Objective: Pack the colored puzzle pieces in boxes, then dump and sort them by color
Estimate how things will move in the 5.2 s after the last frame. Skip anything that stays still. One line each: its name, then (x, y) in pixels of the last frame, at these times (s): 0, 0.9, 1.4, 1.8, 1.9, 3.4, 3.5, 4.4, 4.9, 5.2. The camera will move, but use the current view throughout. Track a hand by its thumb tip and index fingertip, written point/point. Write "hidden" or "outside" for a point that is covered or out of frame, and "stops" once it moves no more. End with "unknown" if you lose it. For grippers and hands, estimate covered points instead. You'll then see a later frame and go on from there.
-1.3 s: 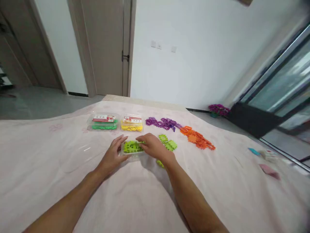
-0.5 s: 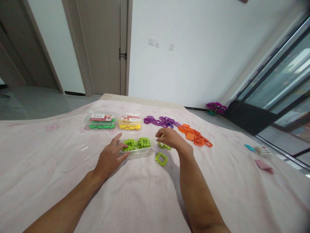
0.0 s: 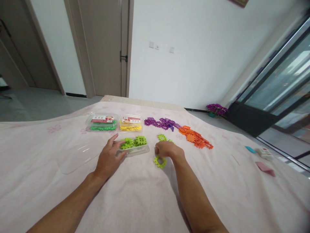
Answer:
lime green puzzle piece: hidden hidden hidden hidden hidden hidden hidden (164, 138) (144, 138) (142, 141)
left hand: (125, 149)/(125, 142) (128, 151)/(127, 137) (129, 153)/(134, 145) (128, 151)/(132, 144) (127, 150)/(132, 144) (127, 153)/(136, 146) stops
right hand: (164, 157)/(157, 155) (141, 139)/(141, 135) (168, 135)/(169, 131) (170, 146)/(171, 141) (171, 144)/(172, 141) (155, 137)/(149, 135) (163, 136)/(159, 135) (167, 134)/(165, 132) (147, 135)/(146, 130) (144, 141)/(140, 138)

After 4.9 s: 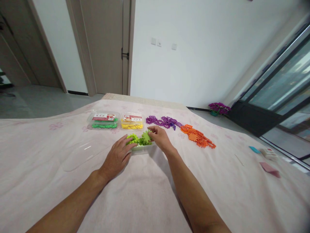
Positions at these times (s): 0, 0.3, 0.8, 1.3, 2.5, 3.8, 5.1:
lime green puzzle piece: (164, 136) (164, 136) (164, 136) (164, 136) (164, 136) (164, 136) (155, 129)
left hand: (129, 152)/(136, 145) (129, 152)/(136, 145) (128, 152)/(136, 145) (128, 152)/(136, 143) (128, 150)/(132, 141) (127, 150)/(134, 141) (130, 152)/(138, 141)
right hand: (149, 133)/(147, 129) (145, 140)/(141, 137) (143, 143)/(136, 142) (142, 144)/(137, 143) (168, 144)/(168, 141) (152, 140)/(146, 141) (153, 135)/(154, 125)

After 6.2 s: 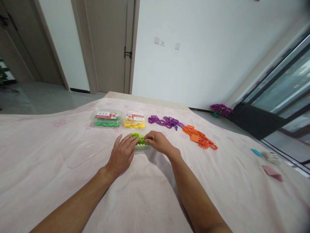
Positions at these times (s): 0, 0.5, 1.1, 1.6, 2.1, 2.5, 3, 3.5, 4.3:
lime green puzzle piece: (146, 137) (145, 136) (146, 136) (146, 136) (147, 133) (148, 131) (150, 129) (146, 140) hidden
left hand: (132, 149)/(139, 140) (131, 149)/(139, 140) (131, 148)/(137, 138) (131, 149)/(136, 140) (130, 149)/(139, 139) (130, 149)/(139, 140) (130, 149)/(138, 140) (131, 148)/(137, 139) (130, 144)/(131, 132)
right hand: (146, 141)/(144, 142) (150, 133)/(149, 135) (148, 138)/(146, 135) (149, 137)/(146, 137) (144, 143)/(140, 145) (145, 141)/(142, 144) (157, 128)/(154, 127) (151, 136)/(147, 137) (147, 137)/(145, 138)

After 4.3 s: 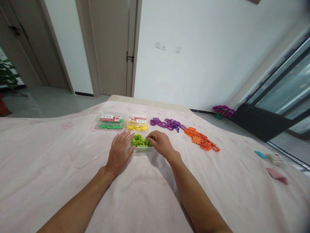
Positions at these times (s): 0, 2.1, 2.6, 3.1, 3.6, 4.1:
clear plastic lid: (88, 154) (145, 139) (145, 140) stops
left hand: (133, 146)/(135, 134) (132, 134)/(132, 136) (137, 133)/(135, 133) stops
right hand: (149, 139)/(147, 140) (158, 135)/(157, 131) (160, 135)/(157, 132) (159, 131)/(158, 136) stops

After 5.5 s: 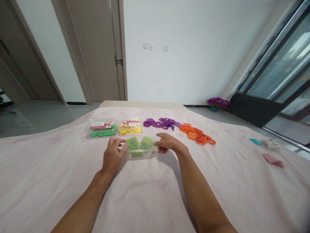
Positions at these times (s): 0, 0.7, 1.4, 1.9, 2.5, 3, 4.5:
left hand: (125, 145)/(125, 143) (125, 148)/(125, 141) (122, 149)/(126, 145) (122, 147)/(122, 142) (120, 148)/(124, 148) (121, 150)/(124, 149) unknown
right hand: (154, 145)/(156, 135) (152, 140)/(152, 132) (153, 137)/(151, 135) (155, 135)/(152, 132) (153, 138)/(151, 136) (151, 135)/(152, 140) (150, 135)/(151, 142)

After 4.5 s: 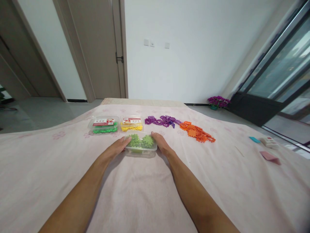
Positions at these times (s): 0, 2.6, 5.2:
clear plastic box of lime green pieces: (141, 145) (113, 120) (113, 120)
clear plastic lid: (141, 140) (112, 114) (112, 114)
right hand: (152, 132)/(152, 139) (151, 144)/(150, 141) (145, 140)/(144, 139)

